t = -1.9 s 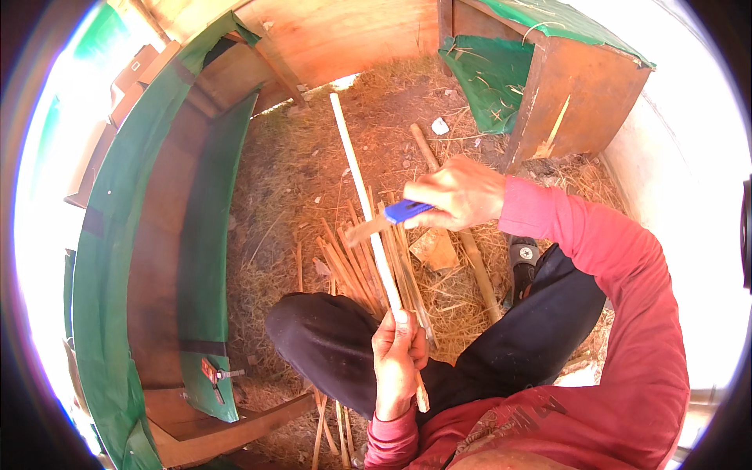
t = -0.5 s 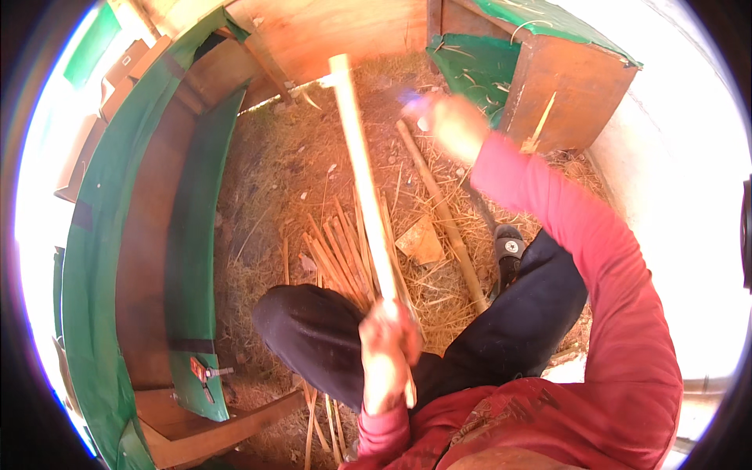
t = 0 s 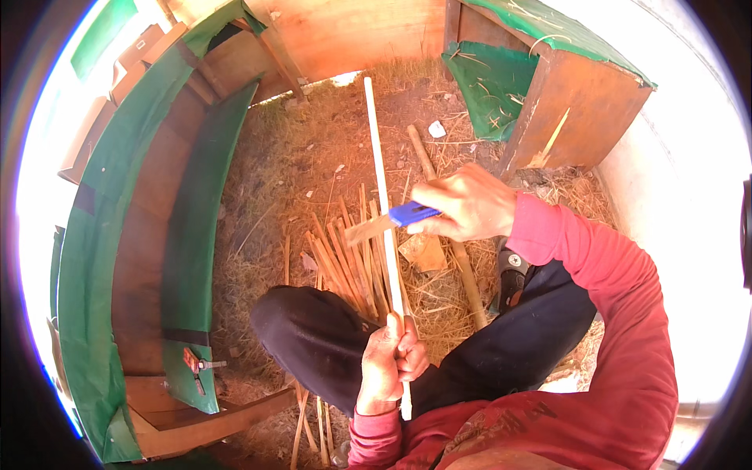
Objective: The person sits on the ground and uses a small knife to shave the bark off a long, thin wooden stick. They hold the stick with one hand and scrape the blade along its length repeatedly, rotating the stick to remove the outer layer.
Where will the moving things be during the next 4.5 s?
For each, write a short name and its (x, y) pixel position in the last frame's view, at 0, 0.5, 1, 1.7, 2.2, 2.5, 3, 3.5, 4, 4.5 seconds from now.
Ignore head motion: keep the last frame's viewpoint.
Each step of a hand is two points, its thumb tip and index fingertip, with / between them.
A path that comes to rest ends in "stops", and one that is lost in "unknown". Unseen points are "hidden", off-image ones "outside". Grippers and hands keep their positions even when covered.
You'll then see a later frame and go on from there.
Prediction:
long thin pale wooden stick: (390, 248) (388, 260) (425, 266) (447, 239) (436, 243) (454, 239) (375, 206) (394, 237) (386, 242) (408, 249)
blue-handled utility knife: (405, 215) (480, 95) (436, 110) (469, 114) (501, 92) (476, 106) (417, 217) (407, 196) (418, 239) (463, 142)
left hand: (383, 315)/(399, 349) (392, 327)/(412, 357) (422, 346)/(433, 372) (436, 323)/(440, 348) (431, 319)/(444, 332) (439, 314)/(459, 311) (395, 284)/(409, 281) (396, 266)/(413, 271) (394, 291)/(415, 299) (408, 294)/(425, 311)
right hand: (415, 229)/(430, 206) (475, 104)/(490, 106) (442, 123)/(460, 115) (444, 129)/(441, 160) (478, 94)/(466, 110) (457, 121)/(454, 144) (428, 227)/(440, 207) (417, 210)/(437, 184) (424, 254)/(444, 230) (462, 155)/(480, 153)

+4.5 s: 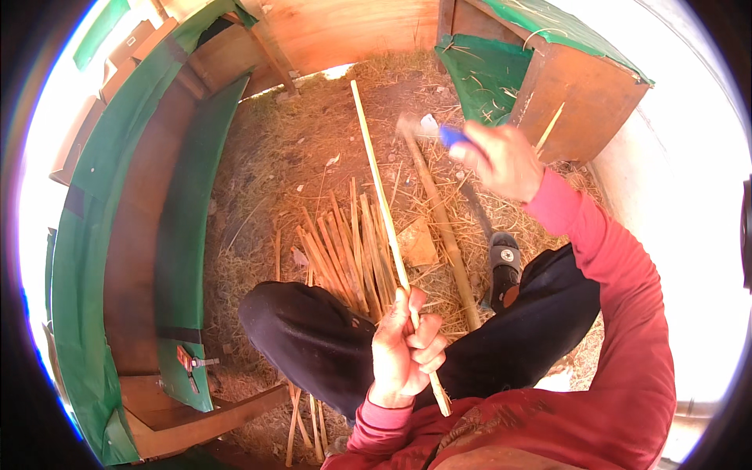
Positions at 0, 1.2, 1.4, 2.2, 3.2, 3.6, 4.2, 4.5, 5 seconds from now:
long thin pale wooden stick: (395, 248) (401, 245) (401, 238) (399, 263) (394, 244) (393, 251) (382, 237) (411, 247) (374, 243)
blue-handled utility knife: (452, 137) (451, 187) (445, 236) (493, 101) (442, 175) (411, 197) (430, 198) (451, 110) (457, 121)
left hand: (394, 293)/(412, 311) (409, 291)/(431, 306) (407, 290)/(429, 306) (405, 315)/(421, 333) (403, 308)/(429, 310) (406, 310)/(430, 314) (393, 314)/(424, 316) (412, 338)/(437, 351) (379, 323)/(407, 324)
right hand: (452, 151)/(470, 148) (452, 200)/(465, 182) (450, 251)/(458, 219) (489, 106)/(508, 118) (447, 193)/(460, 179) (422, 201)/(440, 180) (433, 213)/(450, 190) (447, 125)/(473, 127) (459, 137)/(468, 133)

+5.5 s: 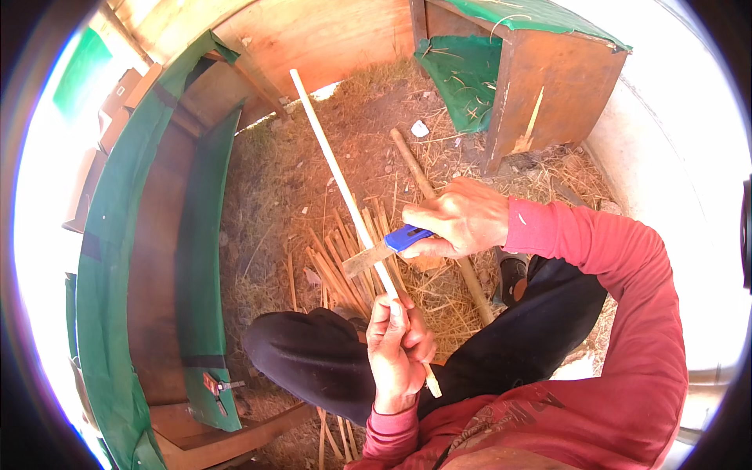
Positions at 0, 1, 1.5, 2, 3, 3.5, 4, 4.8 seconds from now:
long thin pale wooden stick: (362, 233) (353, 237) (384, 248) (368, 237) (426, 317) (394, 328) (404, 325) (386, 323)
blue-handled utility knife: (402, 239) (387, 242) (440, 60) (401, 227) (438, 292) (431, 276) (452, 216) (455, 222)
left hand: (393, 305)/(407, 306) (388, 291)/(399, 291) (412, 302)/(422, 303) (386, 290)/(408, 280) (424, 341)/(441, 333) (387, 350)/(411, 345) (389, 366)/(410, 368) (379, 358)/(399, 360)
right hand: (413, 253)/(424, 224) (401, 253)/(415, 227) (424, 75)/(448, 86) (411, 236)/(423, 208) (438, 301)/(454, 283) (433, 290)/(446, 277) (451, 229)/(462, 221) (450, 232)/(462, 226)

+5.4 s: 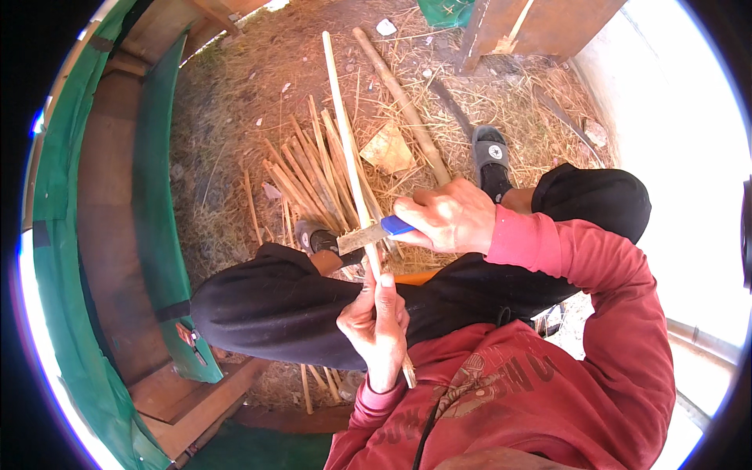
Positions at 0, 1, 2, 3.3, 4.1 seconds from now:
long thin pale wooden stick: (361, 210) (364, 216) (375, 218) (369, 206) (301, 240)
blue-handled utility knife: (396, 224) (391, 183) (413, 148) (386, 147) (485, 18)
left hand: (386, 275)/(377, 251) (373, 267)/(383, 257) (396, 291)/(393, 271) (387, 296)/(406, 280) (330, 326)/(349, 304)
right hand: (400, 234)/(413, 210) (395, 197)/(405, 177) (408, 163)/(424, 153) (380, 166)/(403, 140) (484, 16)/(498, 30)

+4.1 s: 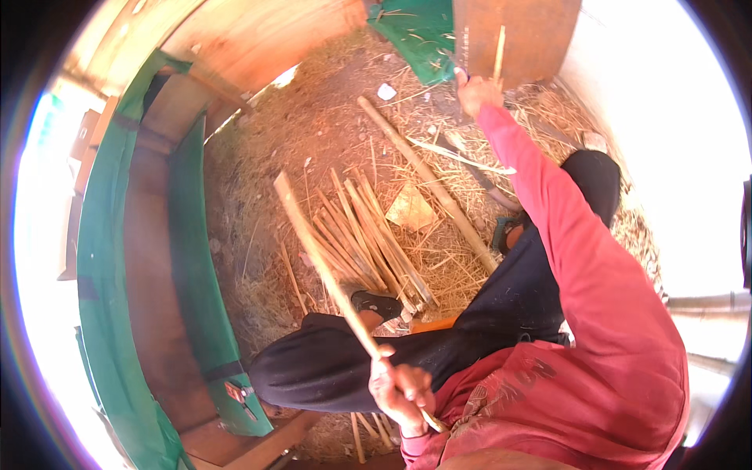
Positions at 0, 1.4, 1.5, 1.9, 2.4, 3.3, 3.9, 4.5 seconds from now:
long thin pale wooden stick: (342, 301) (359, 243) (355, 242) (342, 241) (328, 254) (355, 269) (368, 278) (367, 253)
blue-handled utility knife: (461, 73) (389, 194) (390, 190) (376, 231) (377, 265) (385, 242) (438, 101) (389, 212)
left hand: (374, 368)/(389, 349) (401, 320)/(399, 294) (397, 316)/(393, 290) (370, 305)/(382, 285) (341, 308)/(375, 296) (357, 298)/(389, 319) (374, 310)/(401, 331) (378, 294)/(409, 318)
right hand: (458, 72)/(475, 79) (386, 210)/(396, 194) (387, 209)/(399, 191) (377, 249)/(380, 228) (383, 279)/(384, 255) (383, 259)/(393, 237) (419, 96)/(434, 102) (388, 228)/(400, 206)

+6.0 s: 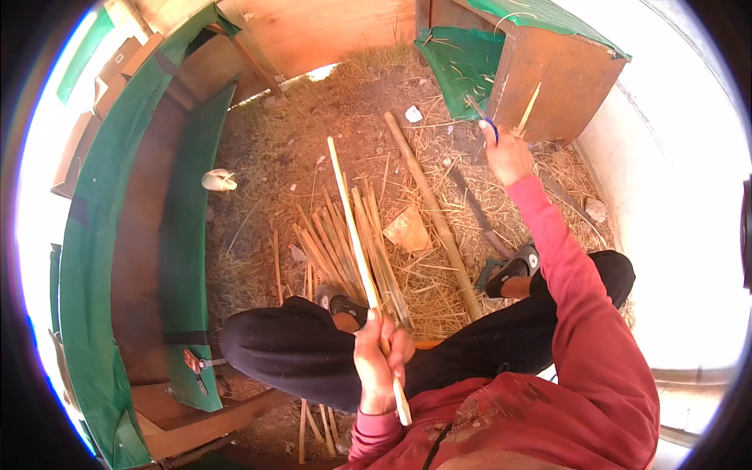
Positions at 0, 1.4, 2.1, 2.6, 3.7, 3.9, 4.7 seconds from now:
long thin pale wooden stick: (368, 281) (391, 269) (387, 264) (405, 261) (384, 267) (385, 272) (389, 255)
blue-handled utility knife: (489, 123) (409, 258) (417, 266) (427, 255) (403, 293) (405, 285) (409, 278)
left hand: (366, 311)/(386, 332) (392, 287)/(404, 287) (388, 302)/(403, 304) (405, 312)/(420, 309) (395, 322)/(394, 302) (402, 324)/(395, 305) (393, 315)/(406, 305)
right hand: (479, 117)/(488, 126) (408, 266)/(420, 249) (410, 280)/(422, 266) (418, 269)/(435, 251) (402, 307)/(422, 290) (403, 296)/(425, 281) (407, 292)/(426, 277)

